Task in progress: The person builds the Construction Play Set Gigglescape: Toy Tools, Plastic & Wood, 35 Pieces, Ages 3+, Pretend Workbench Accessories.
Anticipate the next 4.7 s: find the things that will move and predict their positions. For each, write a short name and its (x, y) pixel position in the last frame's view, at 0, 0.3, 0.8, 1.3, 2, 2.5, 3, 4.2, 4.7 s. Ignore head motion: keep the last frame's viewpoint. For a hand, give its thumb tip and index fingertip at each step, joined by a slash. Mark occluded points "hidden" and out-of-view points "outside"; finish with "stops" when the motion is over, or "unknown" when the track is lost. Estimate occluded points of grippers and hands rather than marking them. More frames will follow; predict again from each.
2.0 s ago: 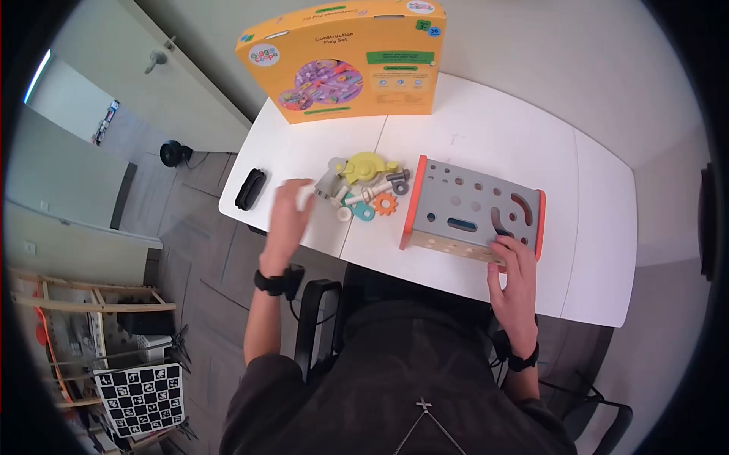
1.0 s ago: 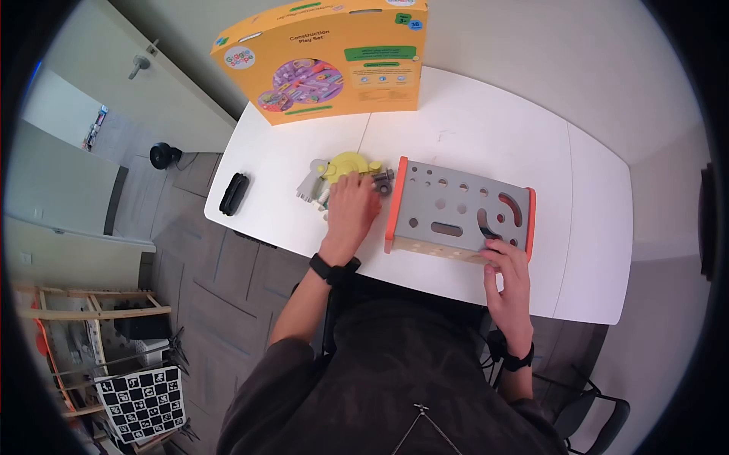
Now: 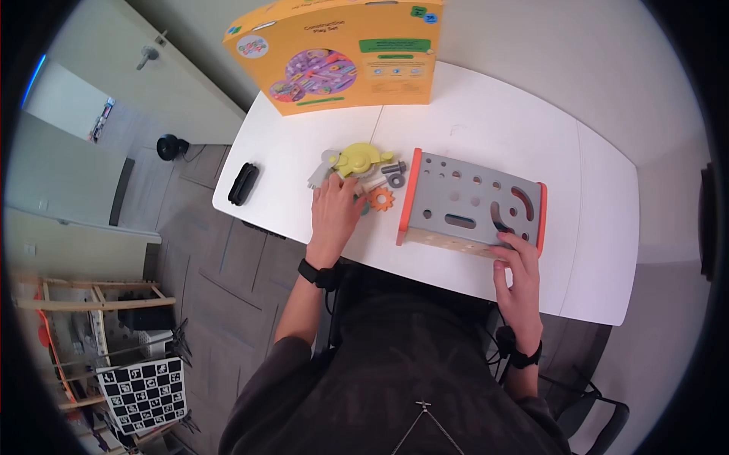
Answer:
white toy bolt: (397, 205) (437, 217) (520, 247) (538, 238) (536, 238) stops
left hand: (360, 199)/(354, 183) (358, 198)/(353, 181) (517, 265)/(522, 235) (539, 252)/(543, 209) (525, 244)/(547, 196) (526, 240)/(546, 186) (527, 241)/(526, 220) (522, 244)/(516, 229) (528, 248)/(520, 230)
right hand: (498, 265)/(494, 252) (497, 266)/(495, 252) (549, 264)/(545, 249) (551, 249)/(542, 234) (544, 247)/(543, 234) (538, 244)/(541, 230) (541, 241)/(546, 228) (532, 246)/(536, 231) (528, 242)/(536, 231)

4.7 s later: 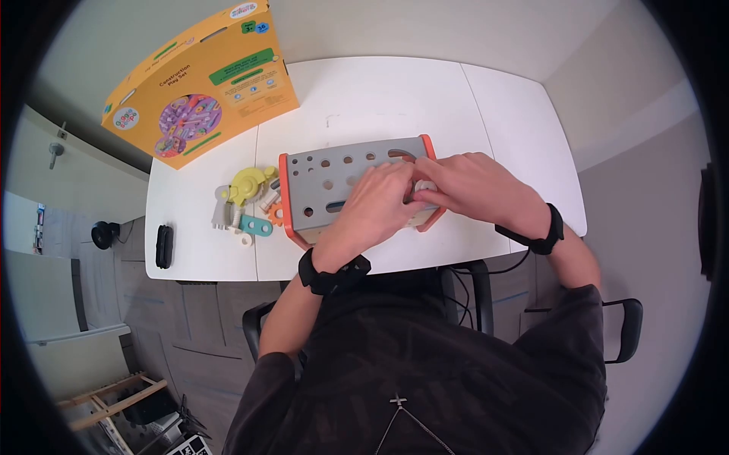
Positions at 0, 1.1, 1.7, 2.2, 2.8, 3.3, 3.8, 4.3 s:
left hand: (427, 203)/(411, 190) (425, 205)/(416, 171) (427, 201)/(412, 181) (427, 203)/(413, 184) (421, 202)/(412, 178) (408, 203)/(415, 170) (399, 203)/(420, 158) (409, 192)/(430, 164)
right hand: (421, 197)/(428, 183) (427, 199)/(438, 185) (438, 198)/(442, 184) (432, 198)/(439, 183) (423, 197)/(428, 181) (431, 200)/(438, 188) (420, 199)/(427, 185) (416, 192)/(424, 175)

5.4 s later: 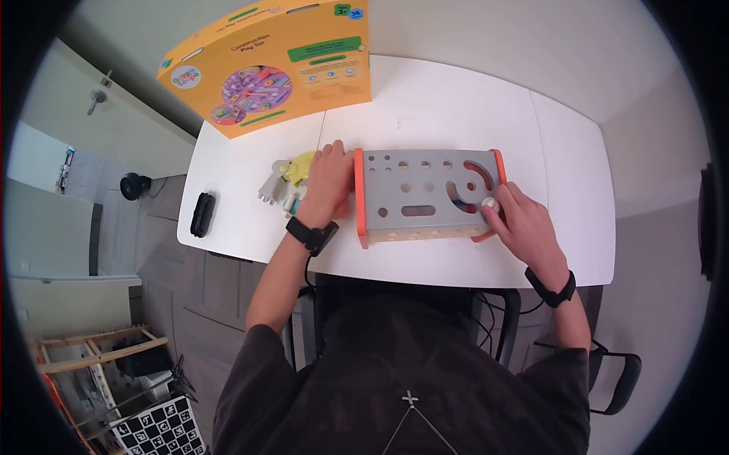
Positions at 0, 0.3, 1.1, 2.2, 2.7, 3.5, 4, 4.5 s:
wooden toy toolbox with red ends: (429, 195) (429, 195) (429, 195) (436, 202) (424, 247) (423, 262) (430, 261) (428, 252)
white toy bolt: (490, 206) (490, 206) (490, 206) hidden hidden (440, 298) stops
gray toy bolt: hidden (337, 154) (458, 241) (462, 240) (483, 267) (445, 275) stops
left hand: (351, 169)/(349, 166) (342, 162)/(338, 146) (446, 265)/(462, 252) (414, 272)/(421, 264) (409, 255)/(407, 234) (391, 267)/(387, 242) (382, 256)/(387, 235) (350, 194)/(348, 181)
right hand: (485, 207)/(499, 203) (493, 212)/(509, 210) (461, 265)/(473, 252) (458, 251)/(481, 218) (490, 260)/(463, 250) (446, 289)/(451, 263) (455, 284)/(454, 265) (453, 278)/(453, 261)

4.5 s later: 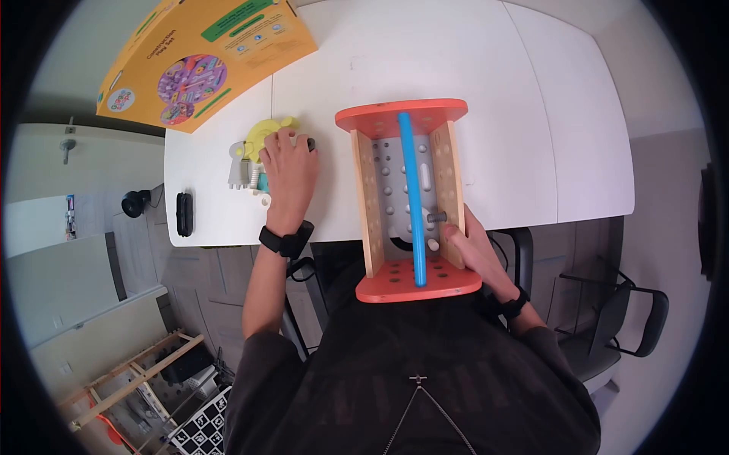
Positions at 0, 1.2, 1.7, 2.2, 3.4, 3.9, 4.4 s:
gray toy nut: (310, 143) (431, 221) stops
left hand: (312, 153)/(305, 140) (424, 230)/(430, 209) (420, 228)/(408, 216) (422, 224)/(416, 212) (425, 223)/(420, 210) (418, 223)/(414, 211) (425, 224)/(419, 207)

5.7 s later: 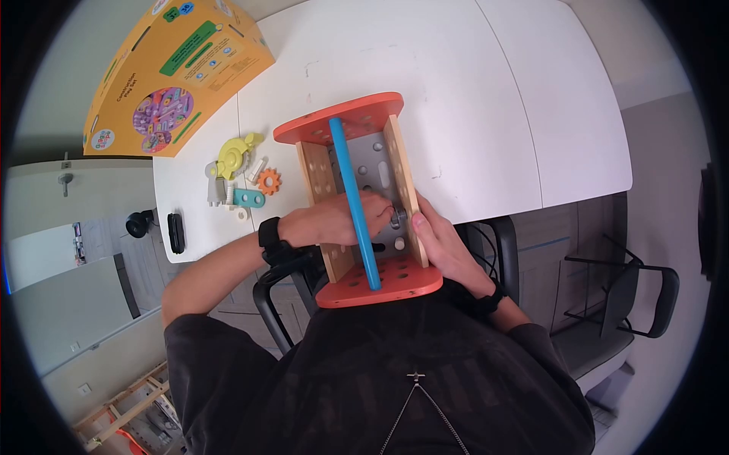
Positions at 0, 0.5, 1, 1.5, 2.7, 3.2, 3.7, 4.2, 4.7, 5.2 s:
wooden toy toolbox with red ends: (358, 199) (358, 199) (357, 199) hidden (358, 199) (358, 199) (360, 198) (365, 198) (362, 191) (319, 148)
gray toy bolt: (401, 216) (401, 216) (395, 215) hidden hidden hidden (397, 217) (399, 215) (388, 190) (370, 152)
left hand: (388, 220)/(382, 210) (391, 220)/(383, 212) (396, 214)/(380, 215) (400, 216)/(385, 209) (403, 217)/(395, 206) (401, 218)/(391, 216) (389, 221)/(377, 214) (356, 222)/(374, 201) (369, 251)/(379, 203) (342, 219)/(350, 190)

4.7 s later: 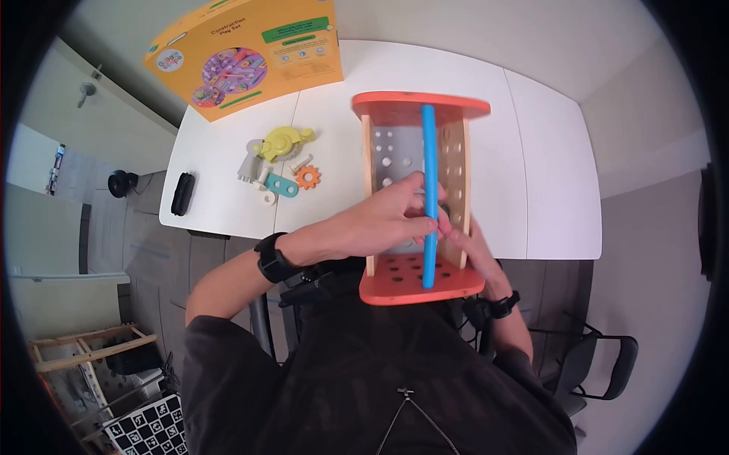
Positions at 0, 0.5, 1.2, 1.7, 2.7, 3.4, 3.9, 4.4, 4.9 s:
wooden toy toolbox with red ends: (419, 198) (394, 155) stops
gray toy bolt: (429, 207) (437, 169) (424, 186) stops
orange toy gear: (308, 176) (308, 176) (308, 176) (311, 171) (323, 222) (371, 234) (378, 227) (372, 232) (377, 219)
white toy bolt: (301, 163) (301, 163) (301, 163) (303, 157) (305, 212) (357, 226) (372, 234) (370, 237) (378, 216)
left hand: (441, 228)/(445, 202) (386, 221)/(395, 201) (301, 189)/(301, 168) (307, 180)/(308, 168) (324, 237)/(316, 226) (362, 253)/(365, 237) (370, 252)/(372, 228) (374, 244)/(366, 205) (381, 222)/(375, 169)
right hand: (445, 231)/(446, 193) (445, 195)/(422, 152) (433, 188)/(397, 178) (427, 214)/(421, 180) (360, 224)/(333, 229) (387, 213)/(356, 215) (397, 208)/(366, 205) (392, 212)/(358, 216) (386, 204)/(358, 211)

